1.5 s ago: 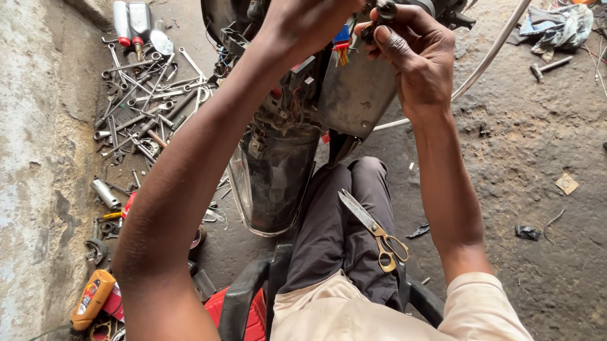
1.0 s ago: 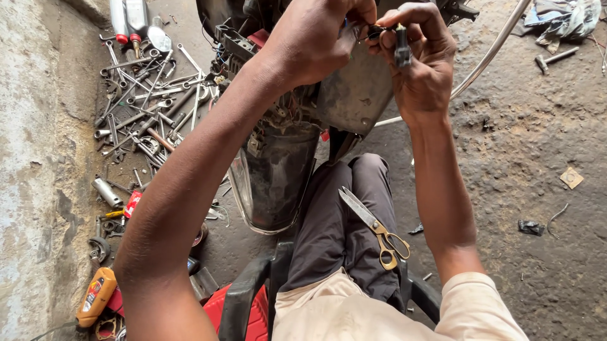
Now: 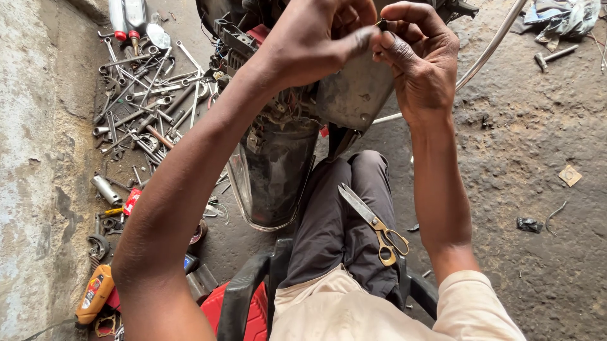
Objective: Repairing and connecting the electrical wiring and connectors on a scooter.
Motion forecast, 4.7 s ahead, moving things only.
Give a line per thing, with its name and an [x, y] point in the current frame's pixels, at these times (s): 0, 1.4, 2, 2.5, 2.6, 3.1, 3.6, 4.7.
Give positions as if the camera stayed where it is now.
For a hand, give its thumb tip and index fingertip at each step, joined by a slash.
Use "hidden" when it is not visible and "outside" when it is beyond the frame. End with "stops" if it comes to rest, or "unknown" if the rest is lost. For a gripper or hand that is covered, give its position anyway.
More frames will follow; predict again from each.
small black connector with short wires: [379, 30] [367, 50] [361, 60] [352, 78] [355, 80] [358, 91] [354, 84] [357, 91]
left hand: [371, 29]/[365, 29] [362, 39]/[366, 29] [346, 75]/[354, 60] [298, 65]/[299, 54] [300, 63]/[301, 52] [332, 43]/[316, 30] [337, 51]/[322, 26] [331, 48]/[323, 25]
right hand: [384, 36]/[390, 13] [376, 62]/[385, 53] [368, 52]/[368, 44] [381, 68]/[383, 62] [382, 69]/[385, 63] [377, 83]/[378, 77] [376, 74]/[379, 71] [380, 69]/[391, 62]

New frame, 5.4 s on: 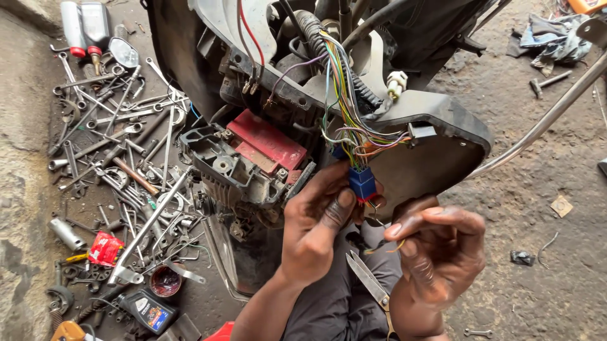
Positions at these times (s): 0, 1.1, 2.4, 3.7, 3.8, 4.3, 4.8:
small black connector with short wires: [391, 242] [370, 247] [364, 242] [363, 238] [364, 237] [365, 232] [365, 241]
left hand: [347, 195]/[356, 168] [344, 193]/[381, 169] [341, 192]/[373, 165] [336, 192]/[353, 170] [337, 191]/[354, 169] [338, 190]/[352, 164] [334, 189]/[360, 166]
right hand: [409, 241]/[436, 214] [381, 253]/[405, 234] [390, 244]/[407, 227] [390, 179]/[410, 167] [388, 171]/[401, 165] [388, 178]/[398, 180] [414, 170]/[435, 168]

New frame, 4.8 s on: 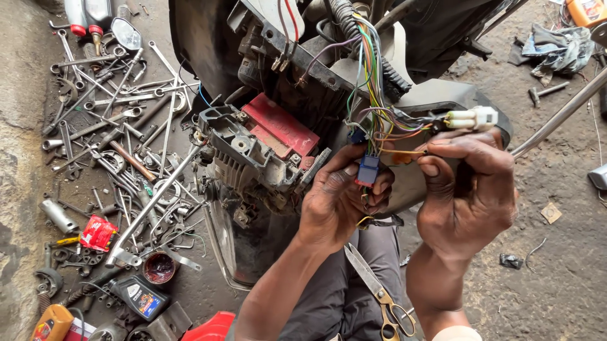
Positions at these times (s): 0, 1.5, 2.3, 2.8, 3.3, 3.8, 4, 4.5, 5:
small black connector with short wires: [376, 221] [374, 221] [378, 209] [375, 208] [371, 203] [388, 202] [385, 203] [379, 207] [373, 211]
wiring harness with blue connector: [368, 170] [357, 160] [354, 157] [349, 157] [347, 152] [371, 155] [375, 156] [373, 155] [367, 160]
orange-taped bulb socket: hidden [408, 175] [346, 233] [296, 212] [280, 151] [354, 194] [367, 194] [374, 193] [349, 194]
left hand: [348, 168]/[375, 148] [339, 162]/[373, 146] [340, 158]/[355, 143] [343, 154]/[353, 138] [347, 157]/[360, 139] [359, 176]/[361, 139] [368, 179]/[361, 141] [368, 175]/[357, 140] [357, 176]/[358, 145]
right hand: [431, 152]/[453, 151] [405, 185]/[414, 166] [338, 252]/[358, 231] [279, 235]/[308, 212] [257, 207]/[278, 166] [381, 213]/[414, 191] [376, 198]/[408, 167] [404, 181]/[415, 162] [406, 195]/[417, 175]

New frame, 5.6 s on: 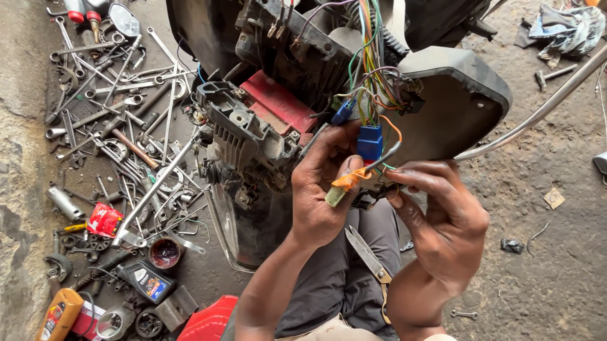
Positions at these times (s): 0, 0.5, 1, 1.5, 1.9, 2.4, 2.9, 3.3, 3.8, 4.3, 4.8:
small black connector with short wires: [374, 194] hidden hidden hidden [397, 208] [442, 197] hidden hidden hidden hidden hidden
wiring harness with blue connector: [370, 142] [373, 142] [385, 150] [397, 150] [408, 136] [442, 132] [419, 134] [425, 121] [412, 126] [412, 126] [415, 130]
orange-taped bulb socket: [351, 179] [376, 183] [407, 176] [426, 168] [438, 158] [486, 145] [453, 148] [452, 140] [445, 141] [439, 141] [447, 142]
left hand: [359, 160]/[359, 127] [370, 161]/[359, 132] [393, 168]/[365, 140] [398, 172]/[384, 142] [371, 153]/[393, 107] [435, 99]/[448, 82] [421, 91]/[402, 90] [401, 120]/[415, 94] [368, 122]/[381, 105] [399, 134]/[387, 113] [414, 138]/[391, 115]
right hand: [389, 197]/[399, 171] [398, 179]/[404, 171] [425, 184]/[413, 151] [424, 187]/[407, 182] [417, 158]/[411, 155] [451, 148]/[442, 128] [419, 156]/[419, 134] [423, 149]/[423, 127] [411, 150]/[413, 131] [417, 156]/[418, 149] [412, 147]/[414, 135]

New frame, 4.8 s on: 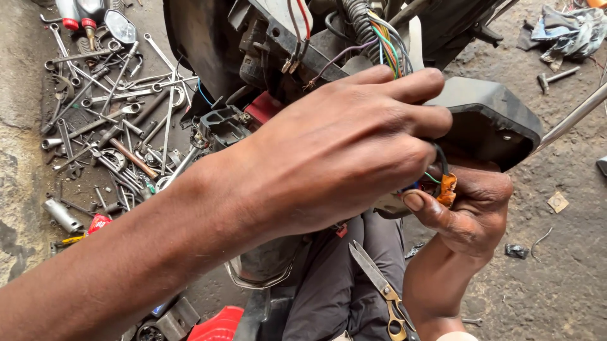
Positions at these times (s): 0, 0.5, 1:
wiring harness with blue connector: [413, 182] [411, 179] [425, 172]
left hand: [412, 202]/[387, 175] [409, 188]/[399, 171] [401, 157]/[380, 137]
right hand: [410, 194]/[412, 177] [405, 193]/[407, 181] [426, 195]/[417, 186]

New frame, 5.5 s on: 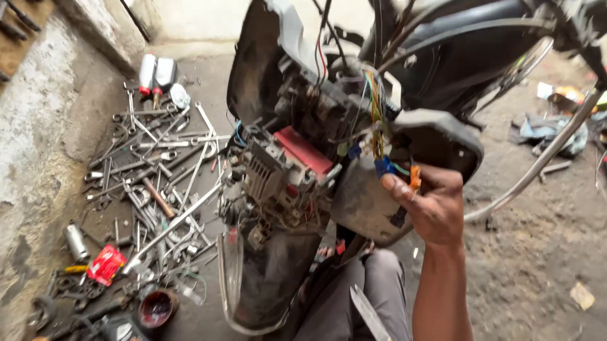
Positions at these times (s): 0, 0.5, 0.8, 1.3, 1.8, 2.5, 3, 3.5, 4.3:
small black connector with short wires: [398, 217] [391, 210] [390, 208] [397, 212] [395, 214] [388, 216] [383, 215] [395, 212] [400, 215]
wiring harness with blue connector: [384, 168] [378, 163] [379, 162] [384, 167] [389, 173] [380, 173] [380, 169] [380, 169] [365, 160]
orange-taped bulb socket: [414, 177] [407, 173] [407, 173] [412, 178] [409, 181] [392, 196] [389, 184] [385, 184] hidden
right hand: [387, 177]/[391, 183] [381, 174]/[389, 182] [381, 172]/[393, 187] [384, 179]/[386, 177] [383, 183]/[383, 182] [407, 199]/[384, 183] [393, 211]/[389, 189] [409, 210]/[408, 191] [404, 199]/[413, 185]

